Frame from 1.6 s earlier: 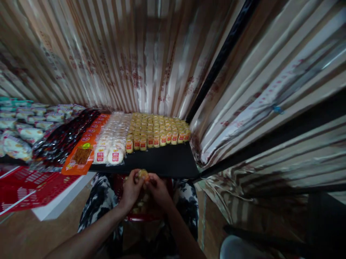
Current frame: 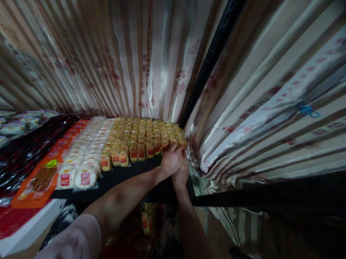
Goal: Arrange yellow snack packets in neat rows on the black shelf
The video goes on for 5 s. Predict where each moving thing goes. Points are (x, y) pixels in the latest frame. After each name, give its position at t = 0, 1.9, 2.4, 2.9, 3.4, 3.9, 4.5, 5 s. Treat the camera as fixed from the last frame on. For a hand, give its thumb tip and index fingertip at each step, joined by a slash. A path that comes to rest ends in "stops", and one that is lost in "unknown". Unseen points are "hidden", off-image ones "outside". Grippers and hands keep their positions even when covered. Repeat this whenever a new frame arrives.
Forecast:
yellow snack packet: hidden hidden hidden (113, 209) (111, 214) (120, 212) (143, 185) (169, 160)

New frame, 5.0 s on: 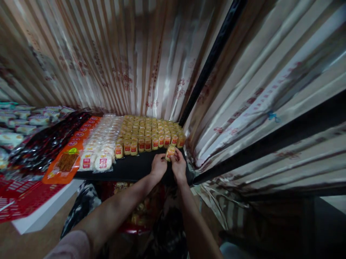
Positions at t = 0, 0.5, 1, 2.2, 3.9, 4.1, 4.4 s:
yellow snack packet: (171, 152) (174, 144) stops
left hand: (163, 160)/(166, 156) (171, 152)/(172, 148) (175, 151)/(174, 147) (169, 159)/(173, 156) unknown
right hand: (171, 155)/(174, 148) (176, 148)/(178, 143) (177, 151)/(179, 146) (178, 151)/(177, 146) (128, 192)/(126, 190) (125, 196)/(125, 191) (130, 195)/(131, 187)

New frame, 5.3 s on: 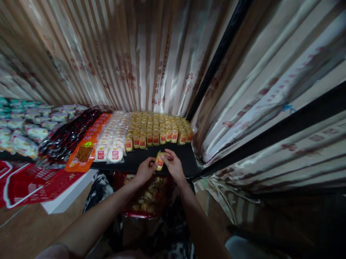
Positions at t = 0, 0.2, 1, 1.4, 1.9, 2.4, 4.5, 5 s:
yellow snack packet: (159, 161) (167, 150) (175, 138) stops
left hand: (158, 165)/(158, 163) (166, 155)/(166, 152) (172, 144)/(172, 140) (174, 145)/(173, 140) (176, 144)/(176, 138) (176, 145)/(177, 139) unknown
right hand: (162, 156)/(164, 151) (168, 153)/(170, 149) (177, 144)/(178, 142) (178, 144)/(177, 143) (179, 145)/(178, 140) (180, 145)/(178, 139) unknown

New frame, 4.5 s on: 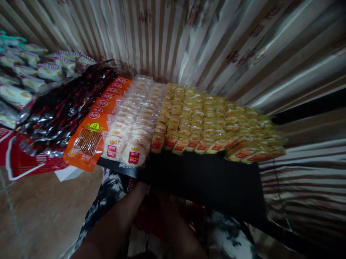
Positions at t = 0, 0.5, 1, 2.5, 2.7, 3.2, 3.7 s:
yellow snack packet: hidden hidden (157, 215) (239, 157) (236, 156) (235, 152) (234, 150)

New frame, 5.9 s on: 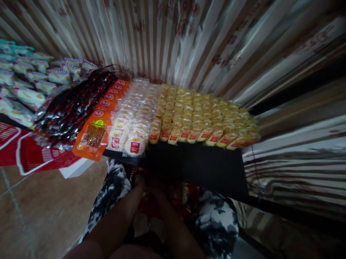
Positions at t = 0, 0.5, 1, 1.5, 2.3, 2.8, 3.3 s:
yellow snack packet: hidden hidden (153, 185) (169, 189) (206, 158) (247, 150) (250, 146)

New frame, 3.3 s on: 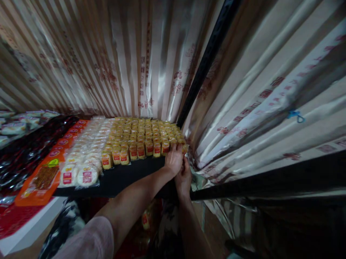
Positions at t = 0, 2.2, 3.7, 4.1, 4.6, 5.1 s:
yellow snack packet: hidden hidden (113, 217) (149, 179) (175, 152) (175, 152)

